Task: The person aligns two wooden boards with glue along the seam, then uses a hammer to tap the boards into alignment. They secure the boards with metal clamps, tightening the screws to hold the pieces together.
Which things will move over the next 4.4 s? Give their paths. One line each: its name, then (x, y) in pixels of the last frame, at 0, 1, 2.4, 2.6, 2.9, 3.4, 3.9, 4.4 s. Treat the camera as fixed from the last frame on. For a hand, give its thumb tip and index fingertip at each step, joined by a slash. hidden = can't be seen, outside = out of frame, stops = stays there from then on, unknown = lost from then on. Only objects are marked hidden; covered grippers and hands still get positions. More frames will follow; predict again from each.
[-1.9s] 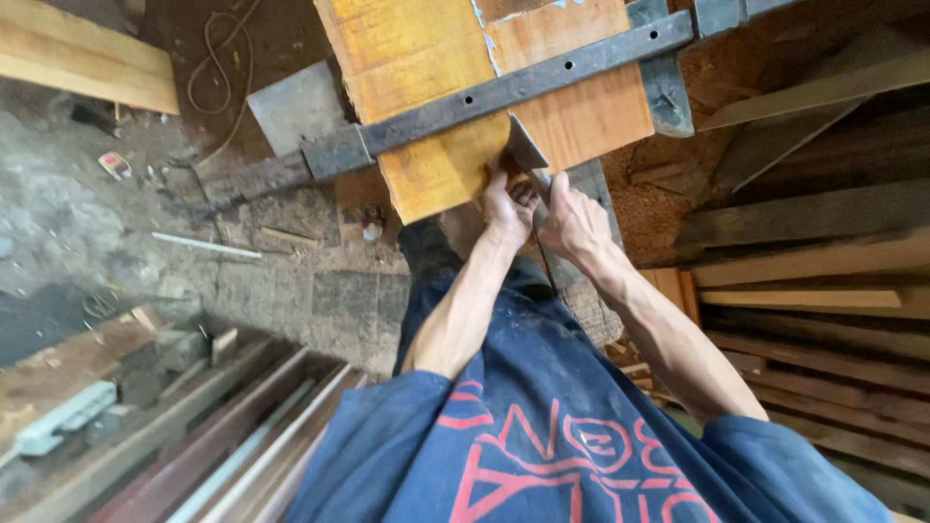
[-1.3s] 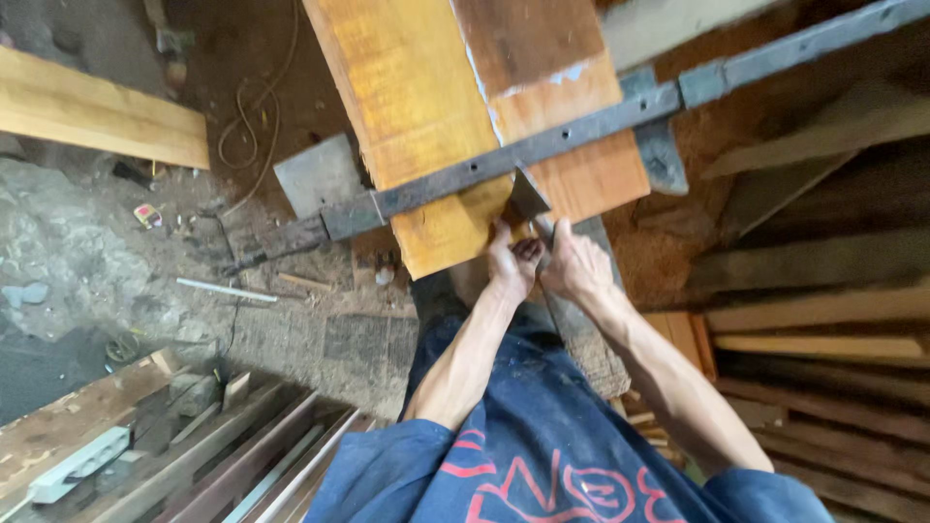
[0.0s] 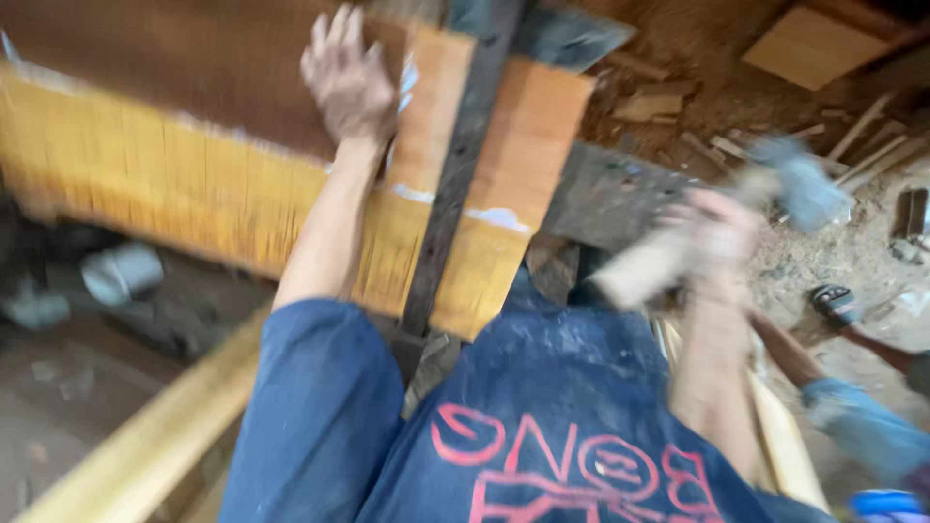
hatchet with wooden handle: (727, 215) (774, 234) (605, 253) (601, 255) (634, 244) (605, 226) (552, 217) (617, 236)
right hand: (695, 207)/(697, 210) (748, 201)/(743, 195) (582, 267)/(586, 239) (581, 269)/(588, 241) (609, 267)/(613, 236) (593, 248)/(588, 209) (573, 226)/(544, 203) (601, 263)/(594, 233)

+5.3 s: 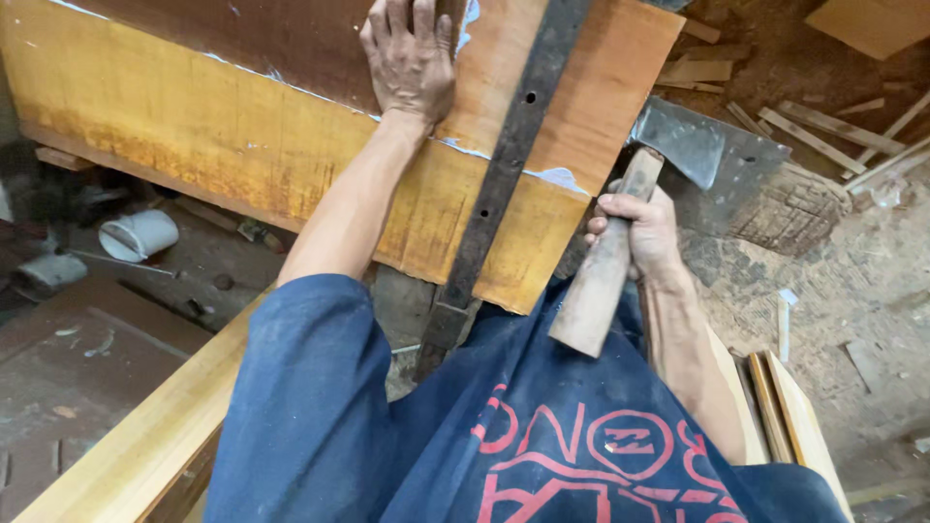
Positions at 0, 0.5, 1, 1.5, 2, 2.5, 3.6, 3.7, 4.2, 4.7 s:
hatchet with wooden handle: (626, 218) (681, 218) (678, 209) (670, 188) stops
right hand: (651, 200)/(657, 191) (673, 192)/(681, 184) (653, 215)/(677, 190) (577, 217)/(606, 173) (546, 216)/(550, 176) (471, 201)/(483, 145) (477, 75)/outside (472, 47)/outside (481, 53)/outside (448, 142)/(447, 61)

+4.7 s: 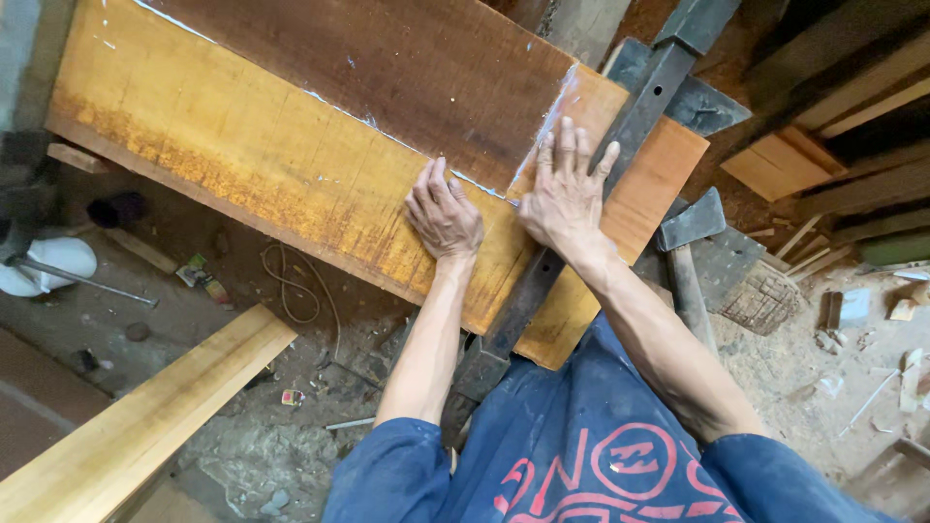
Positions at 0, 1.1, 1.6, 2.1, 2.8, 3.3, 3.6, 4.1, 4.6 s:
hatchet with wooden handle: (684, 272) (673, 278) (745, 303) (680, 233) (849, 365) (704, 239) (703, 274) (619, 111) (585, 123)
left hand: (453, 177)/(440, 157) (454, 166)/(441, 145) (598, 60)/(598, 40) (596, 39)/(575, 51) (584, 40)/(573, 52) (590, 34)/(574, 41) (558, 26)/(560, 4) (498, 45)/(494, 0) (495, 57)/(493, 8)
right hand: (526, 199)/(541, 134) (665, 293)/(683, 266) (749, 299)/(740, 280) (683, 226)/(685, 216) (850, 305)/(845, 314) (696, 224)/(699, 208) (684, 266)/(689, 252) (604, 138)/(634, 71) (568, 131)/(588, 74)

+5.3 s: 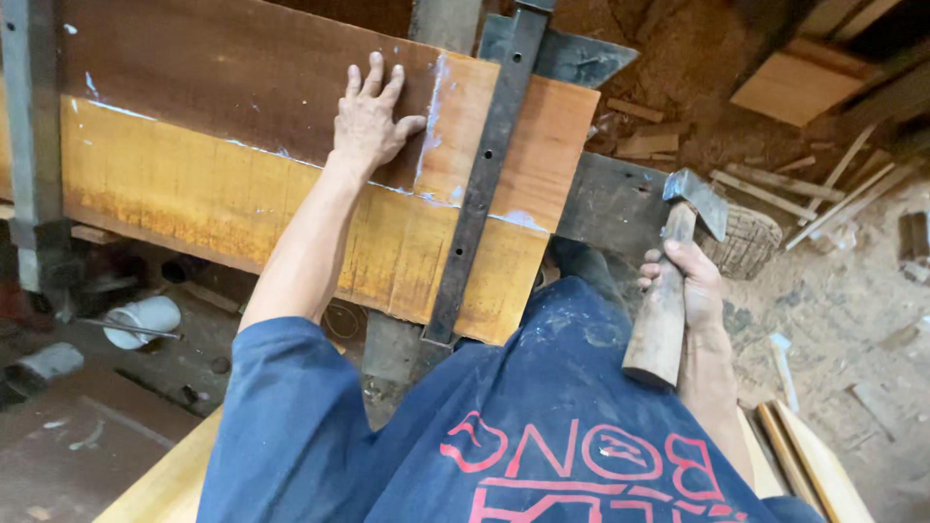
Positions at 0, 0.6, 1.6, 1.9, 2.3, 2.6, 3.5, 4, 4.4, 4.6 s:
hatchet with wooden handle: (673, 261) (601, 204) (625, 251) (649, 258) (636, 280) stops
metal bar clamp's screw with T-handle: hidden hidden hidden hidden hidden hidden hidden hidden (396, 422) (414, 434)
left hand: (418, 123)/(395, 67) (420, 146)/(397, 69) (422, 135)/(402, 95) (416, 182)/(406, 182) (421, 258)/(413, 271) (470, 316)/(433, 295) (466, 309)/(435, 290) (452, 351)/(423, 330) (391, 414)/(401, 407) (413, 411)/(430, 419)
right hand: (678, 246)/(671, 240) (583, 200)/(591, 185) (608, 240)/(612, 232) (633, 265)/(656, 250) (635, 260)/(658, 243) (633, 274)/(650, 261) (555, 401)/(560, 383) (418, 463)/(422, 439) (377, 453)/(396, 439) (398, 462)/(413, 456)

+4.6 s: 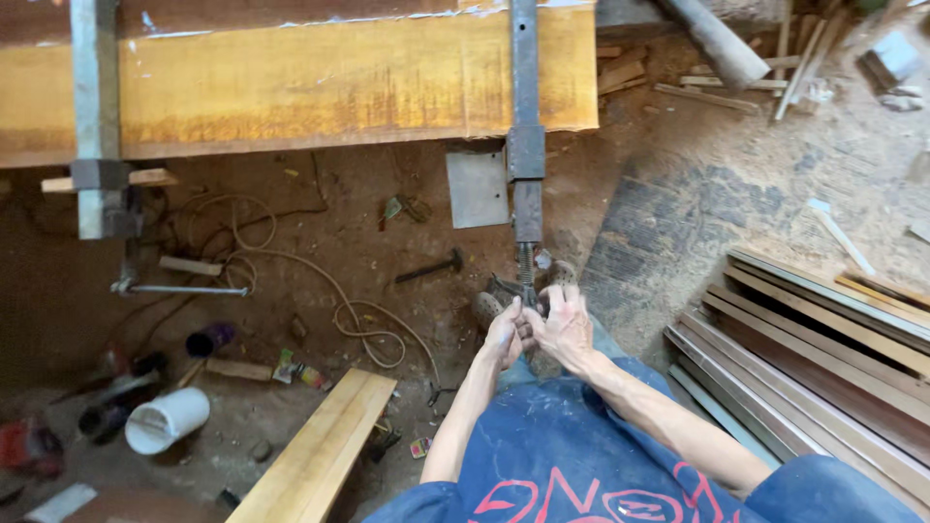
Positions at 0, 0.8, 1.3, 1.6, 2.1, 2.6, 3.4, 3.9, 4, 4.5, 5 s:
metal bar clamp's screw with T-handle: (527, 302) (529, 301) (531, 294) (528, 298) (524, 296) (528, 297) (526, 282) (540, 294) (537, 292) (526, 305) (522, 290)
left hand: (514, 300)/(535, 306) (513, 287)/(519, 289) (483, 275)/(509, 285) (455, 261)/(486, 264) (452, 284)/(460, 276) (441, 269)/(472, 274) (569, 285)/(562, 286) (541, 267)/(502, 244) (535, 264)/(496, 244) (534, 269)/(534, 264) (550, 277)/(537, 276)
right hand: (527, 310)/(542, 299) (533, 302)/(543, 301) (600, 294)/(603, 275) (606, 275)/(607, 266) (597, 259)/(607, 261) (580, 262)/(584, 264) (506, 268)/(509, 261) (553, 310)/(546, 274) (535, 317)/(532, 282) (514, 319)/(523, 294) (534, 280)/(538, 284)

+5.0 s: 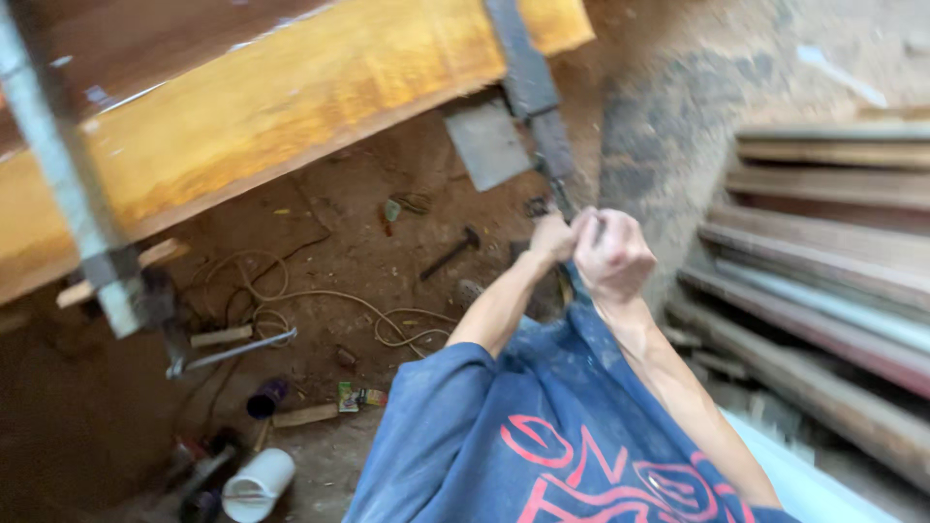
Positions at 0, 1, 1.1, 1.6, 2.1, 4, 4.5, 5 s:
hatchet with wooden handle: outside outside outside hidden hidden hidden outside (269, 61)
metal bar clamp's screw with T-handle: (575, 232) (563, 216) (563, 216) (563, 216) hidden hidden hidden hidden
left hand: (592, 212)/(576, 218) (569, 225)/(535, 219) (528, 243)/(502, 230) (352, 350)/(365, 365) (271, 183)/(266, 189) (237, 83)/(196, 55) (150, 90)/(122, 65) (147, 82)/(111, 53)
right hand: (595, 211)/(602, 213) (623, 169)/(639, 159) (572, 176)/(593, 159) (384, 268)/(380, 246) (295, 169)/(288, 149) unknown

